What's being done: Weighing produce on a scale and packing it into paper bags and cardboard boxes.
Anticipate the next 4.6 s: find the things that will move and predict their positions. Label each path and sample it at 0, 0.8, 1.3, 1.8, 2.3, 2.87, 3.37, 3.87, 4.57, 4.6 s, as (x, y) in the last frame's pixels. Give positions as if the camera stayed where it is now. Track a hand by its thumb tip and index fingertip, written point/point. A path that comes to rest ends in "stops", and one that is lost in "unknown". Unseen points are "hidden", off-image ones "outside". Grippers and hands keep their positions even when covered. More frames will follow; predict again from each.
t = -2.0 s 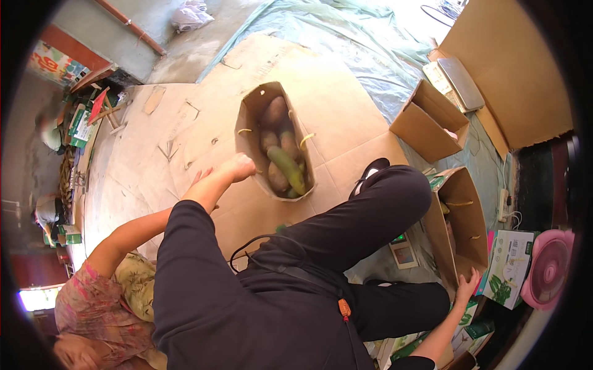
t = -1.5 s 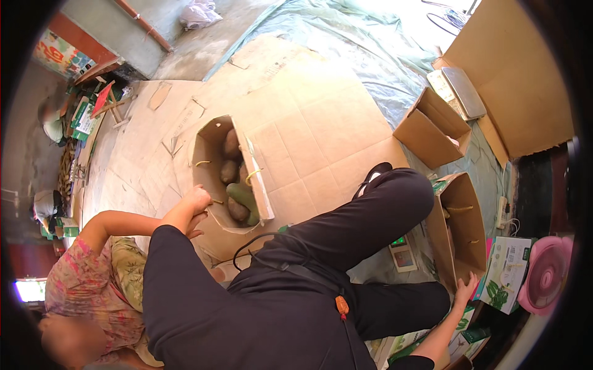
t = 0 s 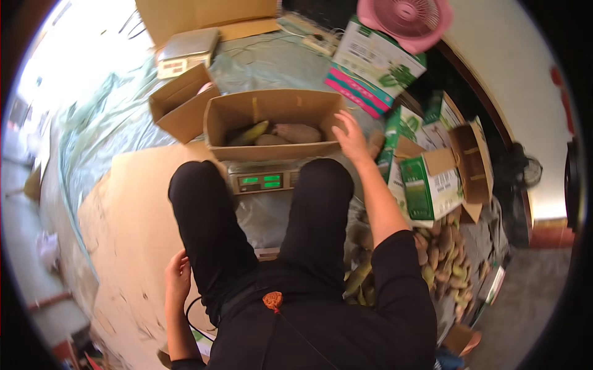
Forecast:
long green radish: hidden (383, 221) (383, 221) (383, 221) hidden hidden hidden (397, 172) (270, 133) (268, 125)
left hand: (189, 261)/(189, 248) (221, 197)/(221, 182) (218, 195)/(218, 183) (219, 194)/(220, 183) (227, 198)/(228, 186) (230, 196)/(230, 188) (235, 194)/(235, 187) (252, 177)/(250, 145) (248, 168)/(252, 140) (246, 168)/(250, 141)
right hand: (335, 131)/(338, 116) (417, 180)/(424, 173) (377, 202)/(379, 197) (337, 244)/(336, 243) (370, 227)/(374, 217) (357, 215)/(363, 202) (361, 212)/(368, 200) (408, 176)/(420, 163) (280, 112)/(279, 93) (288, 109)/(287, 92)

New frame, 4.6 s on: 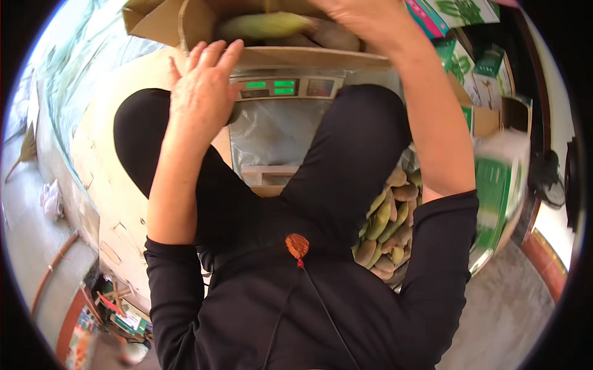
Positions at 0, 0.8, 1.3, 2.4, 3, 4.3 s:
cardboard gift box with yellow handles: (289, 30) (289, 30) (289, 30) (289, 30) (289, 30) (259, 11)
left hand: (235, 78)/(242, 39) (240, 65)/(237, 16) (254, 42)/outside (261, 69)/(267, 41) (249, 69)/(256, 40) (180, 45)/(181, 44)
right hand: outside (379, 174)/(378, 171) (387, 177)/(385, 175) (389, 189)/(392, 188) (384, 176)/(384, 179) outside/(397, 4)

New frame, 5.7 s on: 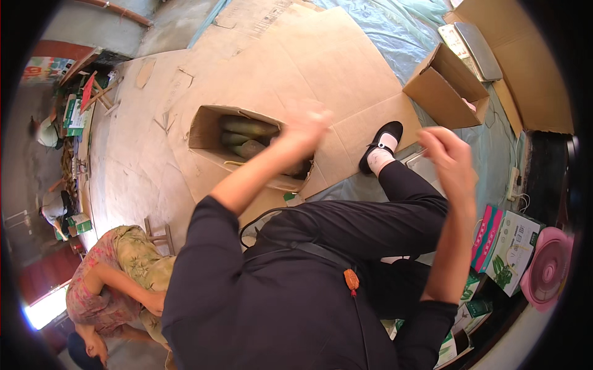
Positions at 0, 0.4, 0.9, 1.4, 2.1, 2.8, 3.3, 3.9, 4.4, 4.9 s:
cardboard gift box with yellow handles: (248, 146) (257, 142) (242, 141) (305, 175) stops
green and white gift box with yellow handles: (438, 349) (438, 349) (438, 349) (438, 349) (430, 345) (485, 299) (496, 214) (469, 206) stops
left hand: (315, 129)/(316, 123) (309, 163)/(314, 149) (253, 163)/(258, 153) (299, 131)/(303, 127) (470, 224)/(478, 223) (473, 205)/(479, 202) (480, 200)/(485, 198) (482, 253)/(481, 250) outside (424, 353)/(424, 330)
right hand: (425, 136)/(420, 136) (489, 273)/(486, 269) (429, 290)/(426, 288) (433, 338)/(434, 338) (407, 363)/(407, 358) (470, 325)/(475, 318) (469, 262)/(472, 254) (455, 255)/(459, 247) (437, 289)/(441, 286) (360, 279)/(361, 277)

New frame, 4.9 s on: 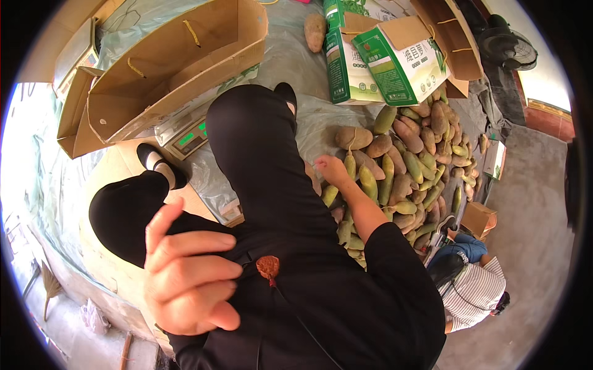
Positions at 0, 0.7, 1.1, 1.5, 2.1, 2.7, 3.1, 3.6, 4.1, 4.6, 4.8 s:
green and white gift box with yellow handles: (176, 74) (176, 74) (177, 67) (176, 74) (175, 72) (174, 75) (174, 76) (173, 86) (176, 77) stops
green radish: (349, 166) (349, 166) (349, 183) (347, 142) (117, 44) hidden hidden hidden hidden hidden (167, 109)
green radish: (368, 183) (368, 183) (368, 183) (368, 183) (368, 183) (368, 183) (368, 183) (368, 183) (368, 183) (366, 179) (360, 163)
left hand: (255, 322)/(230, 287) (212, 169)/(213, 147) (172, 112)/(172, 98) (172, 121)/(175, 114) (175, 118)/(177, 112) (175, 115)/(178, 106) (176, 118)/(180, 107) (160, 120)/(164, 113) (138, 136)/(134, 103) (147, 148)/(144, 119) (150, 150)/(146, 120)
right hand: (322, 163)/(321, 159) (351, 155)/(349, 151) (359, 158)/(356, 152) (382, 125)/(378, 119) outside (183, 89)/(180, 93) (193, 97)/(195, 96) (173, 48)/(166, 42) (368, 141)/(375, 133) (364, 184)/(373, 167) (363, 161)/(371, 146)

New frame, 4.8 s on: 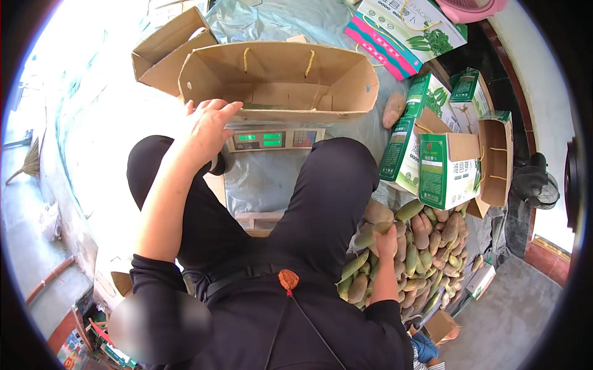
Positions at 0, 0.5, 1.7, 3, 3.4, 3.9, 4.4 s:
green radish: (372, 234) (420, 93) (299, 100) stops
brown sweet potato: hidden hidden (330, 230) hidden hidden (412, 103) (258, 90)
left hand: (223, 132)/(236, 104) (222, 132)/(230, 104) (217, 127)/(228, 102) (223, 133)/(228, 109) stops
right hand: (374, 233)/(386, 224) (434, 109)/(458, 84) (379, 196)/(382, 190) (326, 213)/(329, 217) (346, 219)/(354, 216) (421, 119)/(444, 99) (295, 71)/(302, 60)

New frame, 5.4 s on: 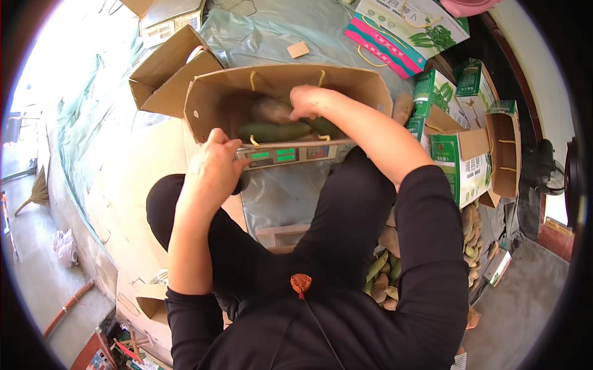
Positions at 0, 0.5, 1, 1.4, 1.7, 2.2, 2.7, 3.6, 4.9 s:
brown sweet potato: (271, 111) (259, 112) (251, 113) stops
green radish: (360, 255) (360, 255) (360, 255) (360, 255) (360, 255) (351, 242) (385, 211) (314, 107) (314, 107)
left hand: (239, 163)/(234, 145) (243, 167)/(236, 147) (228, 154)/(229, 137) (220, 131)/(223, 115) (206, 126)/(209, 111) (226, 138)/(227, 122) (239, 151)/(239, 137) (244, 154)/(244, 139) (222, 143)/(229, 125)
right hand: (291, 119)/(302, 114) (283, 113)/(276, 106) (304, 94)/(294, 77) (398, 197)/(400, 188) (356, 246)/(364, 243) (337, 246)/(347, 242) (383, 210)/(393, 204) (348, 103)/(346, 82) (374, 232)/(373, 233)

